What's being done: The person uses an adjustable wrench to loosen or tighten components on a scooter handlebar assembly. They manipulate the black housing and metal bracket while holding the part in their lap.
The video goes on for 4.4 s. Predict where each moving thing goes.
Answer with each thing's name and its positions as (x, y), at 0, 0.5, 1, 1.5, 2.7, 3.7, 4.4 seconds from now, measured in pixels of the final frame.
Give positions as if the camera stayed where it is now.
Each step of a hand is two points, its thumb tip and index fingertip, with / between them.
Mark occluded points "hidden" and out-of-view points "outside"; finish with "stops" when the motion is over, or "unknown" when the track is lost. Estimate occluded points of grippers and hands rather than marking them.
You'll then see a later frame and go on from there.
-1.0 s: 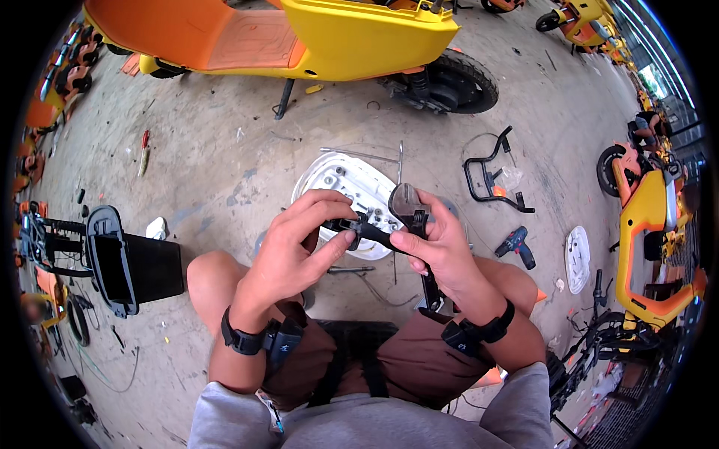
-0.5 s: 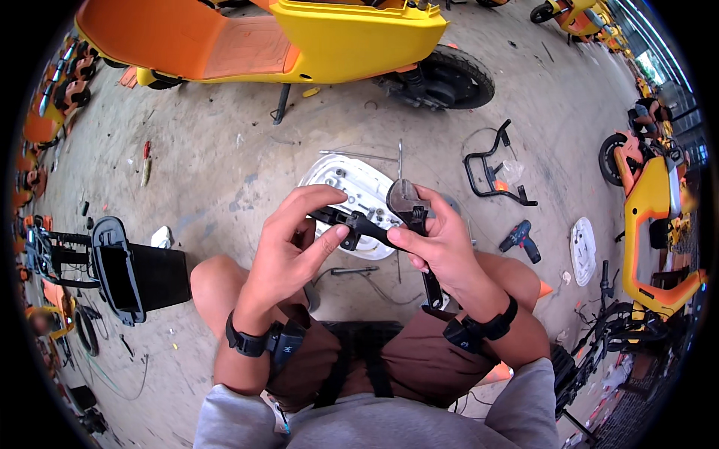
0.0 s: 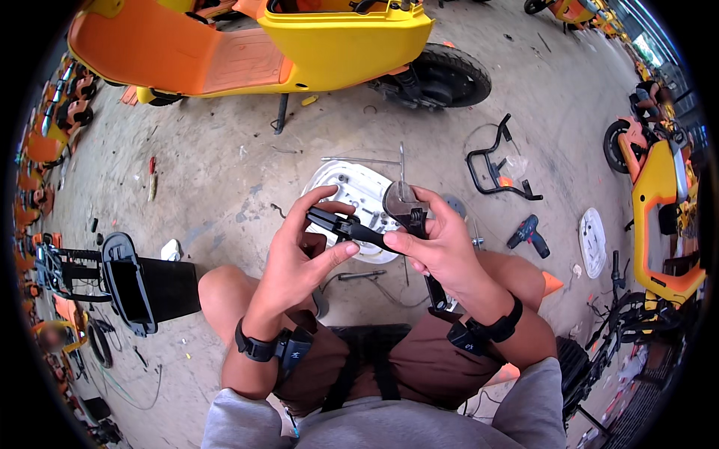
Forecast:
black brake lever assembly: (354, 230) (352, 237) (314, 259) (329, 257) (337, 244) (344, 255) (349, 247)
adjustable wrench: (418, 236) (411, 241) (360, 314) (392, 292) (393, 276) (397, 277) (406, 267)
left hand: (355, 250)/(333, 191) (345, 250)/(336, 212) (309, 238)/(303, 232) (309, 240)/(321, 224) (345, 254)/(328, 210) (349, 266)/(339, 238) (354, 255)/(349, 245)
right hand: (388, 237)/(400, 193) (384, 240)/(388, 202) (337, 271)/(329, 281) (358, 273)/(361, 254) (364, 260)/(369, 243) (366, 268)/(368, 271) (373, 263)/(376, 262)

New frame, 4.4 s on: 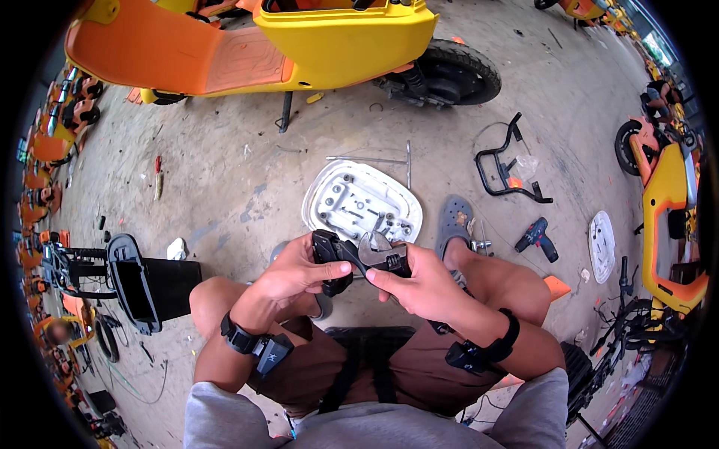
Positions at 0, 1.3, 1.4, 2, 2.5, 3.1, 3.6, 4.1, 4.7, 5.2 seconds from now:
black brake lever assembly: (346, 256) (348, 289) (355, 276) (373, 258) (342, 235) (361, 230) (358, 255) (348, 229) (355, 231) (352, 240)
adjustable wrench: (404, 278) (402, 311) (400, 294) (407, 266) (386, 275) (405, 259) (411, 258) (406, 271) (413, 266) (412, 265)
left hand: (351, 264)/(347, 253) (354, 299)/(349, 290) (356, 282)/(354, 282) (370, 259)/(370, 240) (342, 226)/(354, 255) (360, 235)/(353, 227) (363, 255)/(341, 202) (342, 240)/(322, 191) (353, 245)/(333, 196) (340, 245)/(322, 197)
right hand: (369, 274)/(374, 272) (363, 291)/(355, 298) (379, 254)/(364, 276) (393, 234)/(384, 236) (348, 259)/(356, 239) (366, 259)/(379, 227) (384, 246)/(385, 224) (377, 269)/(372, 251) (378, 259)/(375, 248) (374, 264)/(372, 247)

